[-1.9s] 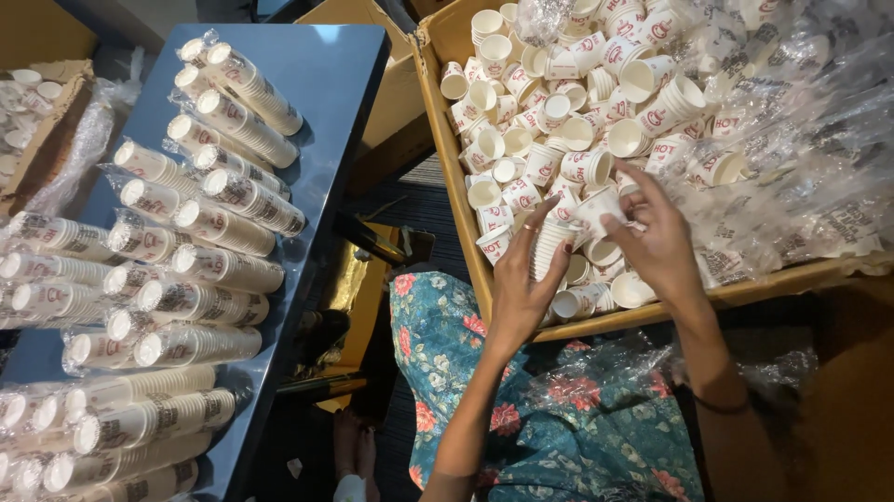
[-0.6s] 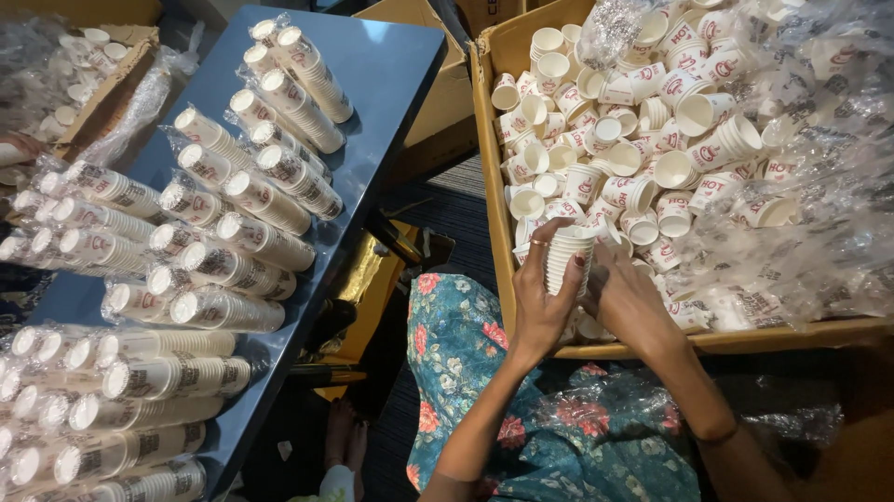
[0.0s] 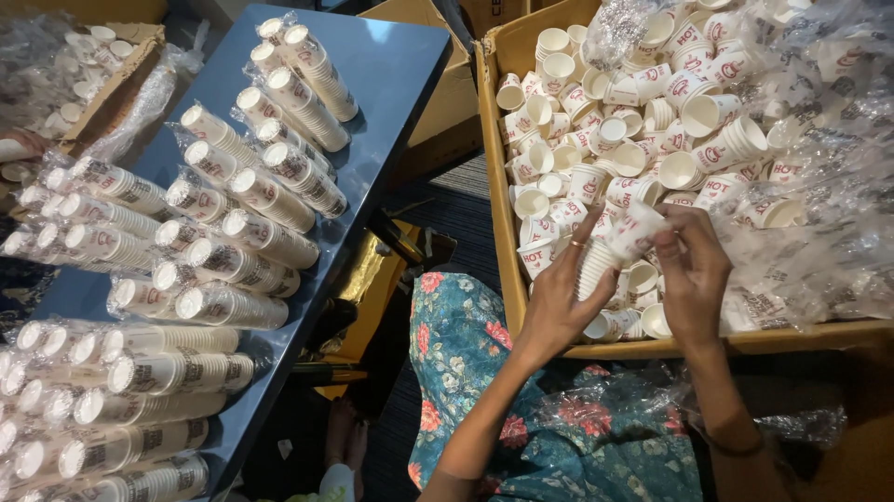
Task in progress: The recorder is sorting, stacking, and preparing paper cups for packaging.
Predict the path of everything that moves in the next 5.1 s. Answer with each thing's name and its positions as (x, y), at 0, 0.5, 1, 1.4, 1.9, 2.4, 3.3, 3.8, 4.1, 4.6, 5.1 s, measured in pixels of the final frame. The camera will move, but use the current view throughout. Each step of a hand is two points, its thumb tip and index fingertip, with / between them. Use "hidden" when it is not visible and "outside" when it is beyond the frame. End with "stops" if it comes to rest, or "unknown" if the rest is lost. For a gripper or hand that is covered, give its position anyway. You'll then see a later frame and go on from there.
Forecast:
tall stack of white paper cups: (596, 271) (615, 274) (597, 266) (593, 268) (590, 266) (593, 264) (577, 260) (596, 269) (608, 272) (592, 261) (597, 270)
white paper cup with red print: hidden hidden hidden hidden hidden hidden hidden (622, 274) (634, 237) hidden hidden
left hand: (614, 268)/(596, 205) (627, 289)/(619, 218) (613, 272)/(600, 219) (608, 269)/(593, 224) (606, 260)/(589, 220) (609, 262)/(594, 220) (593, 257)/(574, 214) (609, 272)/(595, 220) (623, 284)/(602, 215) (602, 276)/(581, 221) (611, 281)/(593, 222)
right hand: (668, 226)/(658, 231) (667, 232)/(655, 240) (641, 249)/(627, 234) (653, 320)/(678, 302) (673, 313)/(663, 301) (636, 302)/(655, 294) (627, 294)/(613, 266) (634, 292)/(636, 278) (670, 243)/(671, 230) (621, 253)/(618, 217) (634, 224)/(640, 208)

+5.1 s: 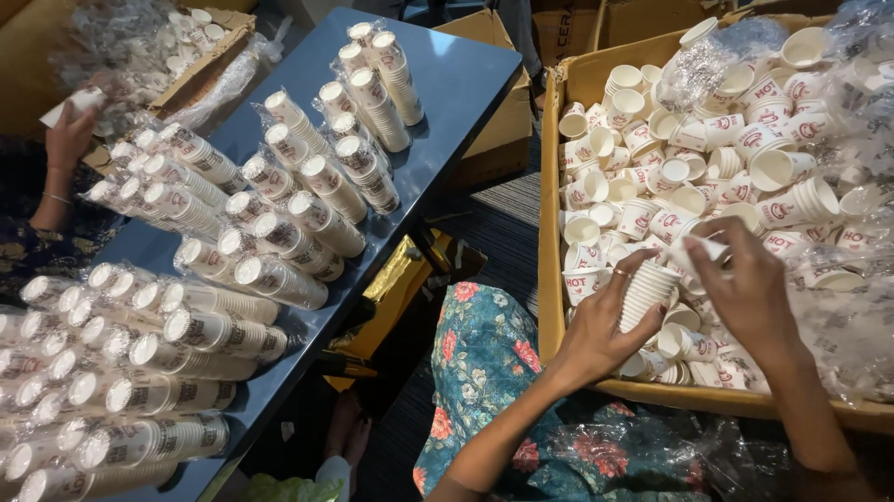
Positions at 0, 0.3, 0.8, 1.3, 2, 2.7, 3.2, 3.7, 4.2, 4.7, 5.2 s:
tall stack of white paper cups: (647, 296) (657, 306) (666, 317) (682, 322) (650, 323) (639, 302) (629, 314) (661, 318) (698, 333) (689, 427) (720, 471)
white paper cup with red print: (694, 254) (702, 275) (705, 299) hidden hidden hidden hidden hidden hidden hidden hidden
white paper cup with red print: hidden hidden hidden hidden hidden hidden (660, 237) (711, 259) hidden hidden hidden
left hand: (660, 309)/(649, 248) (670, 327)/(660, 244) (679, 340)/(663, 247) (690, 326)/(668, 251) (645, 331)/(653, 281) (646, 311)/(643, 260) (619, 278)/(631, 243) (668, 290)/(669, 233) (666, 293)/(684, 256) (723, 290)/(731, 270) (792, 273)/(785, 248)
right hand: (685, 259)/(692, 245) (726, 240)/(700, 252) (729, 269)/(679, 262) (726, 251)/(685, 263) (630, 328)/(615, 294) (690, 267)/(671, 254) (664, 264)/(664, 252) (752, 257)/(738, 255) (752, 316)/(723, 310) (660, 461)/(689, 378) (755, 475)/(720, 431)

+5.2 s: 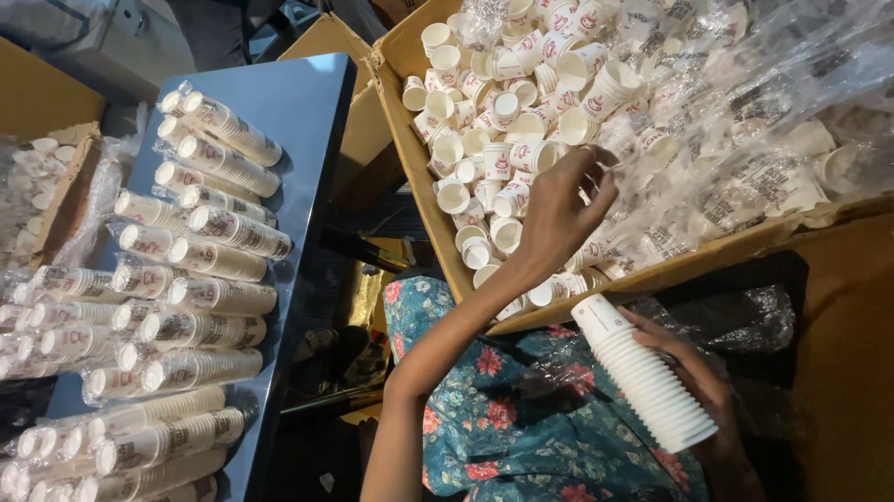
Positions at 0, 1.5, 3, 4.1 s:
tall stack of white paper cups: (643, 372) (606, 399) (627, 373) (607, 309)
clear plastic sleeve: (636, 174) (566, 252) (597, 254) (606, 300)
left hand: (618, 177)/(607, 157) (553, 305)/(536, 288) (558, 325)/(560, 311) (609, 391)/(616, 334)
right hand: (668, 364)/(633, 337) (617, 364)/(588, 332) (630, 493)/(658, 426) (651, 355)/(659, 354)

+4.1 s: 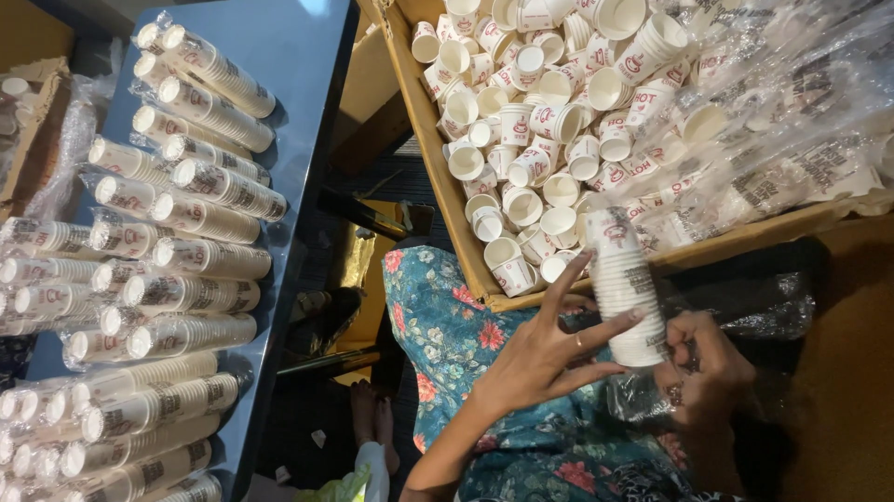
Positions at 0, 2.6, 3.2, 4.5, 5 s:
tall stack of white paper cups: (624, 289) (237, 304) stops
clear plastic sleeve: (624, 279) (237, 304) stops
left hand: (622, 376)/(636, 317) (365, 265)/(357, 264) (550, 209)/(543, 178) (570, 187)/(533, 149) (573, 202)/(533, 157)
right hand: (662, 336)/(672, 336) (809, 236)/(803, 235) (584, 141)/(581, 103) (571, 132)/(573, 114) (602, 171)/(590, 135)

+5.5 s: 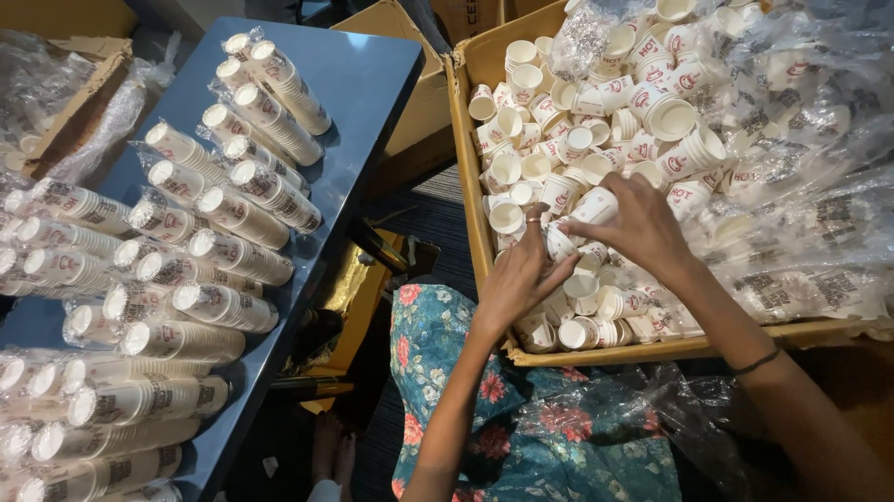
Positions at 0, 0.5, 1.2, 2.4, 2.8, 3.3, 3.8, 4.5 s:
stack of white paper cups: (560, 244) (557, 241) (560, 248) (546, 234) (546, 233) (550, 244) stops
white paper cup with red print: (592, 211) (565, 225) hidden hidden hidden hidden hidden hidden
white paper cup with red print: hidden hidden hidden (572, 214) (552, 215) hidden hidden hidden
left hand: (579, 257)/(538, 202) (574, 255)/(544, 197) (578, 265)/(543, 221) (559, 244)/(523, 198) (560, 246)/(522, 191) (564, 251)/(531, 215) (567, 251)/(524, 201) (573, 252)/(540, 206)
right hand: (567, 230)/(603, 194) (562, 231)/(550, 226) (637, 242)/(630, 240) (568, 257)/(554, 218) (568, 231)/(547, 195) (592, 237)/(566, 205) (577, 198)/(585, 199) (684, 159)/(705, 144)

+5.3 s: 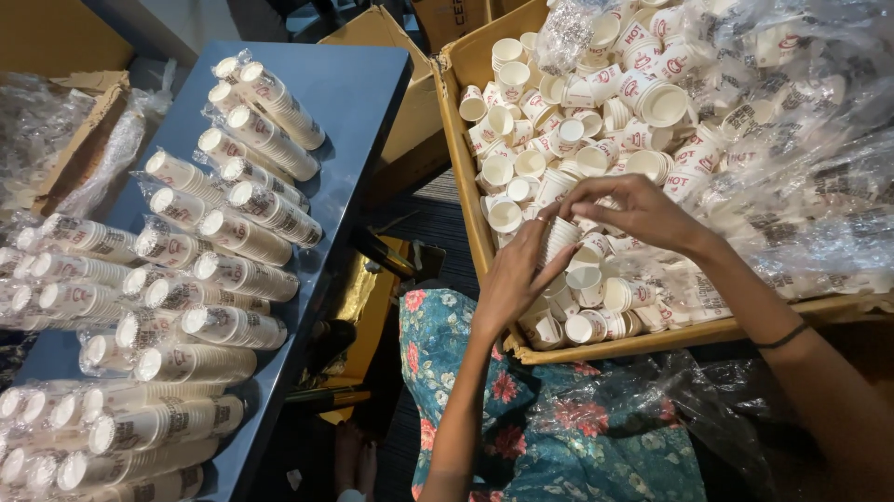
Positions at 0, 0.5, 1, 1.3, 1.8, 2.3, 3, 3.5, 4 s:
short stack of printed paper cups: (654, 98) (646, 101) (568, 213) hidden hidden hidden hidden hidden hidden
left hand: (575, 252)/(554, 203) (579, 262)/(557, 212) (578, 253)/(534, 192) (574, 252)/(553, 197) (578, 259)/(556, 208) (577, 258)/(557, 209) (569, 246)/(525, 191) (572, 254)/(557, 197) (571, 254)/(553, 198)
right hand: (575, 221)/(557, 216) (634, 135)/(640, 95) (558, 211)/(547, 212) (572, 193)/(563, 195) (589, 240)/(580, 191) (583, 225)/(593, 171) (573, 197)/(573, 183) (575, 203)/(576, 186) (579, 197)/(591, 201)

